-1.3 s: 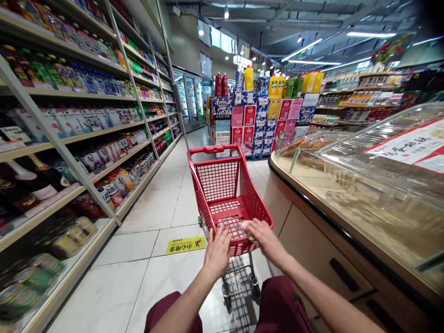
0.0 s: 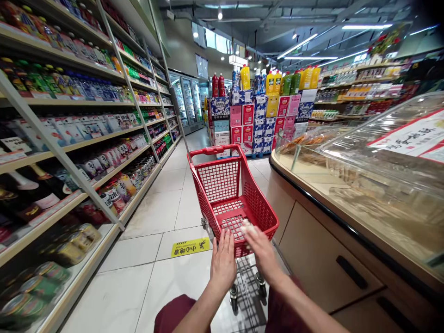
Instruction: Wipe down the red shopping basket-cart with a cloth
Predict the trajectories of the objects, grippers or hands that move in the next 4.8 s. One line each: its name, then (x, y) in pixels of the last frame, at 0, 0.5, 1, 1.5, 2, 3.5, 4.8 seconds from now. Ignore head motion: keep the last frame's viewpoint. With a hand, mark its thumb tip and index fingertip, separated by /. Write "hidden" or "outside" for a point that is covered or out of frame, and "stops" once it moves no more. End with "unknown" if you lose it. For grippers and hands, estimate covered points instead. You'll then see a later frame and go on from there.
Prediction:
off-white cleaning cloth: (246, 226) (246, 227) (268, 220) (247, 228) (242, 229) (243, 229) (262, 218)
right hand: (262, 240)/(250, 227) (259, 241)/(247, 229) (271, 235)/(260, 221) (263, 241)/(251, 227) (261, 243)/(248, 230) (258, 244)/(245, 230) (269, 233)/(257, 222)

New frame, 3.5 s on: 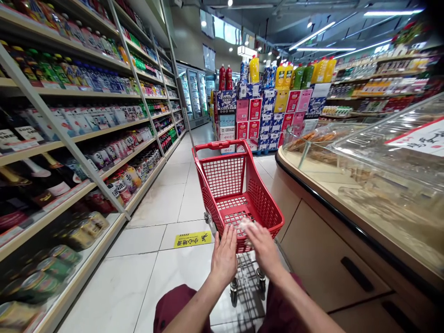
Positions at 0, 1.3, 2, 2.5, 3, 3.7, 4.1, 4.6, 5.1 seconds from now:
off-white cleaning cloth: (245, 225) (265, 215) (252, 221) (244, 230) (260, 218) (240, 227) (241, 224) (269, 219) (259, 221)
left hand: (232, 252)/(237, 231) (231, 254)/(236, 232) (231, 253)/(236, 232) (234, 251)/(240, 232) (233, 253)/(239, 232) (232, 251)/(237, 230) (228, 248)/(234, 228) (231, 249)/(234, 228) (239, 235)/(234, 229)
right hand: (259, 240)/(247, 226) (271, 230)/(260, 219) (264, 236)/(253, 223) (262, 237)/(248, 227) (268, 235)/(256, 223) (257, 243)/(245, 229) (257, 240)/(245, 227) (267, 236)/(255, 219) (272, 236)/(260, 221)

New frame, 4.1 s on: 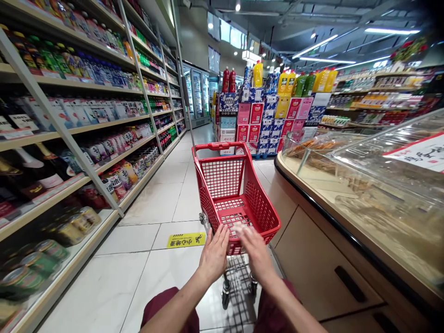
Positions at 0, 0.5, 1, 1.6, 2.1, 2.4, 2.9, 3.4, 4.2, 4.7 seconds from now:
red shopping basket-cart: (232, 197) (232, 198) (232, 198) (228, 203) (220, 207) (218, 206) (220, 205) (221, 206) stops
off-white cleaning cloth: (238, 228) (266, 223) (255, 225) (287, 222) (273, 212) (276, 208) (259, 207) (244, 208) (245, 206) (270, 208)
left hand: (223, 252)/(230, 231) (226, 253)/(230, 231) (235, 239)/(230, 233) (223, 218)/(222, 202) (233, 231)/(232, 209) (234, 231)/(233, 210) (220, 224)/(220, 207) stops
right hand: (253, 245)/(242, 231) (264, 241)/(253, 223) (268, 242)/(257, 225) (292, 233)/(282, 219) (274, 224)/(265, 208) (270, 217)/(261, 203) (267, 220)/(259, 204) (260, 222)/(249, 207) (255, 220)/(244, 205) (265, 218)/(257, 201)

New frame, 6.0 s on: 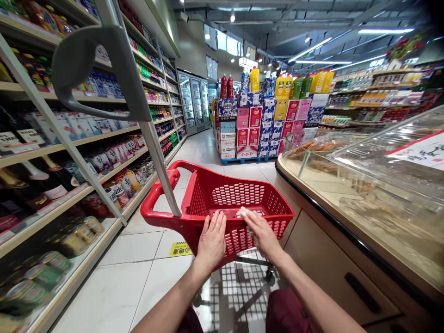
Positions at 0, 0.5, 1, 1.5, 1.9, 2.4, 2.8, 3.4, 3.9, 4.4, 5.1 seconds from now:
off-white cleaning cloth: (243, 213) (278, 212) (238, 216) (182, 212) (202, 201) (165, 202) (130, 122) (180, 208) (238, 208) (278, 243) (268, 232)
left hand: (226, 237)/(227, 217) (226, 237)/(228, 218) (226, 239)/(228, 220) (171, 231)/(174, 209) (170, 233)/(175, 210) (164, 241)/(173, 213) (162, 241)/(173, 213) (163, 241)/(170, 215) (207, 230)/(209, 212) (204, 230)/(209, 212) (203, 231)/(207, 212)
right hand: (264, 228)/(250, 213) (272, 222)/(261, 207) (253, 225)/(241, 211) (196, 228)/(185, 212) (213, 216)/(203, 200) (180, 230)/(164, 225) (161, 162)/(126, 154) (191, 227)/(176, 216) (252, 226)/(239, 213) (282, 248)/(275, 233) (270, 243)/(264, 229)

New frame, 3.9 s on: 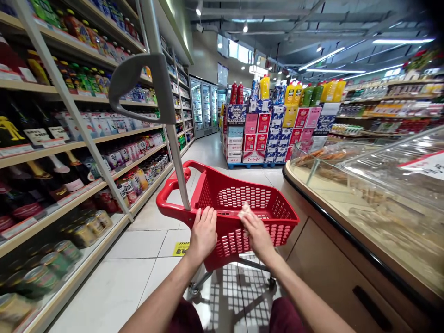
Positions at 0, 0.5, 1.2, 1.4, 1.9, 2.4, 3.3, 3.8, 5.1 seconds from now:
off-white cleaning cloth: (245, 211) (284, 248) (274, 236) (267, 235) (253, 220) (238, 232) (210, 237) (194, 207) (252, 246)
left hand: (214, 229)/(217, 212) (211, 230)/(217, 212) (210, 230)/(215, 213) (210, 231)/(215, 212) (210, 232)/(215, 213) (209, 232)/(214, 213) (174, 226)/(180, 205) (174, 227)/(179, 206) (221, 233)/(225, 215)
right hand: (258, 229)/(246, 216) (288, 255)/(281, 239) (276, 249)/(270, 234) (272, 251)/(266, 237) (259, 243)/(252, 230) (243, 246)/(234, 236) (211, 241)/(201, 232) (197, 234)/(187, 223) (257, 245)/(248, 237)

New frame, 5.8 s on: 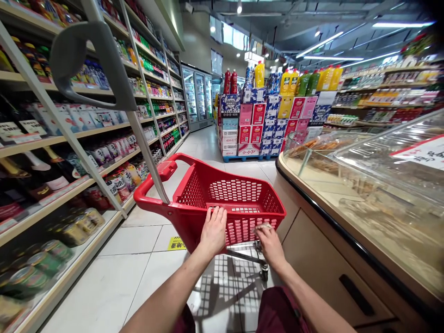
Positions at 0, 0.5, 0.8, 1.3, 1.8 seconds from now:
off-white cleaning cloth: (262, 229) (275, 231) (279, 229) (251, 207) (279, 211)
right hand: (264, 235)/(255, 228) (280, 237)/(272, 229) (285, 234)/(276, 224) (262, 221)/(250, 210) (277, 223)/(266, 209)

